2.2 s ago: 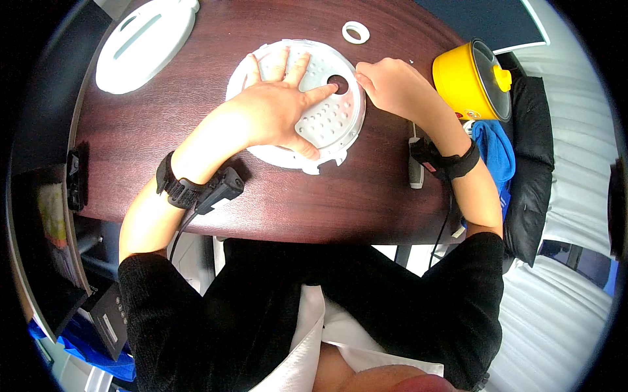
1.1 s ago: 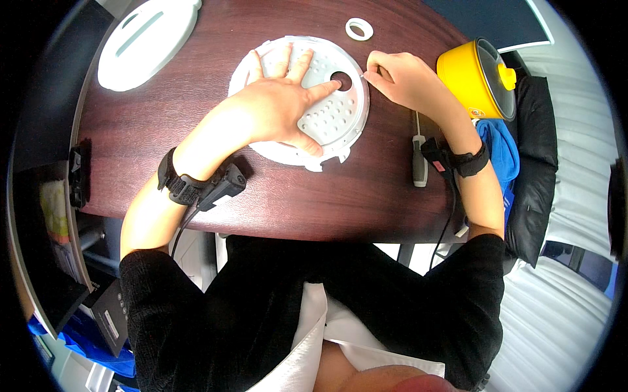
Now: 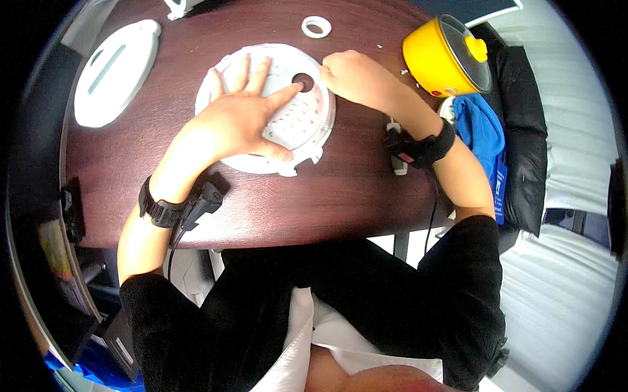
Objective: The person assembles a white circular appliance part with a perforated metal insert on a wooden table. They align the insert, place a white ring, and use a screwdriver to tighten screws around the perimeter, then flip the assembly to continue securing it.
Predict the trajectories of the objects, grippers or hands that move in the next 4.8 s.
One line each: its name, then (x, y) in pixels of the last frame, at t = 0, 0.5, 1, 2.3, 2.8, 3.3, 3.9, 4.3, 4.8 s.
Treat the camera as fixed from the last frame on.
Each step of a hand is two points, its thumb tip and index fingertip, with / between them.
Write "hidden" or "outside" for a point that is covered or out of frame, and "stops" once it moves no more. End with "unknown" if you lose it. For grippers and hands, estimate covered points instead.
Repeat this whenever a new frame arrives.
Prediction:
screwdriver with gray and white handle: (394, 132) (394, 132) (396, 131) (342, 108) stops
small silver screw: (379, 46) (379, 46) (379, 46) (379, 46) (379, 46) (386, 32) (391, 37) (337, 50) hidden
right hand: (322, 74)/(328, 76) (321, 79)/(325, 70) (356, 60)/(362, 62) (430, 97)/(425, 100) (388, 49)/(390, 48) (391, 29)/(382, 39) (395, 29)/(383, 42) (340, 44)/(335, 63) (280, 115)/(285, 113)

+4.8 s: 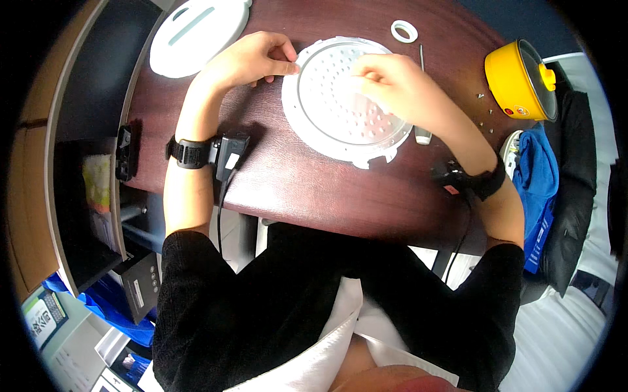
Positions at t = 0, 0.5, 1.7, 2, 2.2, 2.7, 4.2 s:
left hand: (297, 71)/(289, 61) (305, 94)/(298, 65) (294, 96)/(293, 65) stops
right hand: (351, 87)/(356, 88) (300, 103)/(313, 103) (300, 100)/(315, 101) (299, 98)/(314, 99) (300, 101)/(309, 98) stops

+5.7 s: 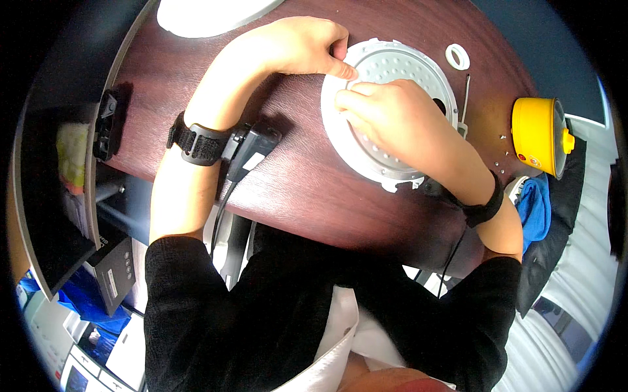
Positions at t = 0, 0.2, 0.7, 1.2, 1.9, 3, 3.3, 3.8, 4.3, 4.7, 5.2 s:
left hand: (351, 74)/(331, 55) (354, 75)/(333, 55) (353, 80)/(335, 54) (354, 78)/(337, 54) (350, 73)/(337, 53) (343, 103)/(308, 108) (350, 103)/(312, 109) (350, 101)/(308, 108) (346, 100)/(312, 111) (333, 109)/(307, 119) (328, 107)/(311, 117)
right hand: (352, 113)/(351, 108) (350, 112)/(351, 108) (354, 102)/(359, 96) (345, 113)/(351, 107) (345, 114)/(355, 110) (360, 116)/(356, 108) (357, 121)/(357, 114) (350, 117)/(350, 113) (353, 113)/(345, 107) stops

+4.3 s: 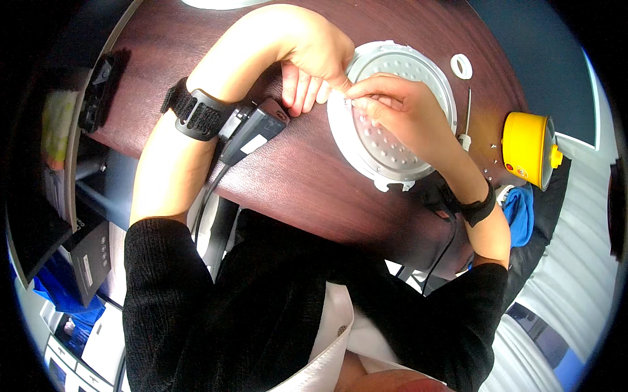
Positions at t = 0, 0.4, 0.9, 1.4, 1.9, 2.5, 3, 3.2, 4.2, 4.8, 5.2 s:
left hand: (352, 93)/(315, 99) (339, 99)/(310, 107) (335, 97)/(316, 105) (338, 96)/(318, 105) (348, 89)/(317, 102) (349, 98)/(316, 103) (351, 94)/(316, 105) (348, 93)/(316, 106) (333, 96)/(315, 104) (331, 103)/(314, 106) (345, 97)/(316, 106)
right hand: (358, 106)/(350, 99) (355, 104)/(351, 100) (353, 102)/(348, 97) (356, 102)/(349, 96) (352, 101)/(356, 91) (353, 101)/(362, 105) (351, 102)/(361, 104) (350, 104)/(362, 103) (344, 104)/(360, 104) (350, 110)/(358, 107) (341, 106)/(355, 115)

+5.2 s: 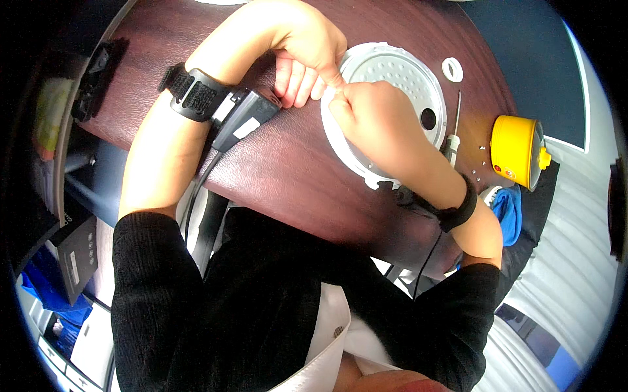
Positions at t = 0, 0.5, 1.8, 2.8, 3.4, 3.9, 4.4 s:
round white lid with perforated metal insert: (384, 113) (384, 113) (384, 113) (384, 113) (475, 116) (416, 106) (437, 93)
screwdriver with gray and white handle: (452, 142) (452, 142) (452, 142) (450, 136) (493, 139) (468, 131) (474, 133)
left hand: (339, 92)/(311, 100) (342, 91)/(307, 96) (342, 81)/(303, 90) (358, 44)/(342, 25) (436, 44)/(454, 3) (405, 56)/(398, 55) (423, 51)/(419, 40)
right hand: (335, 101)/(348, 111) (332, 104)/(339, 109) (327, 102)/(334, 105) (444, 145)/(449, 155) (483, 134)/(475, 126) (459, 126)/(449, 118) (464, 133)/(458, 125)

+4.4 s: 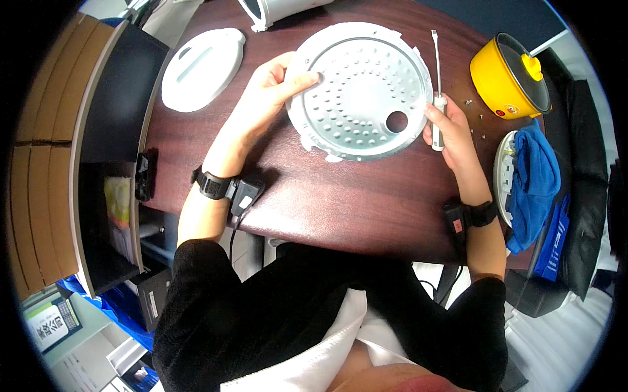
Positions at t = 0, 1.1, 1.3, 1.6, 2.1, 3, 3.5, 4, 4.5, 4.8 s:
round white lid with perforated metal insert: (360, 92) (370, 70) (365, 65) (307, 55) (307, 72) (292, 76) (306, 74) (304, 75) stops
screwdriver with gray and white handle: (439, 98) (435, 105) (375, 97) (383, 99) (371, 90) (278, 22) (452, 100) (416, 134) stops
left hand: (316, 76)/(321, 65) (311, 80)/(324, 80) (300, 70)/(320, 72) (259, 46)/(275, 39) (260, 33)/(288, 37) (271, 42)/(285, 49) (275, 43)/(293, 45) (260, 48)/(282, 52) (255, 44)/(280, 47) (254, 44)/(281, 46)
right hand: (427, 104)/(424, 102) (411, 106)/(409, 109) (350, 108)/(355, 109) (379, 123)/(375, 107) (383, 108)/(373, 88) (384, 5)/outside (453, 114)/(455, 108) (366, 81)/(383, 71) (275, 49)/(278, 39) (273, 42)/(280, 40)

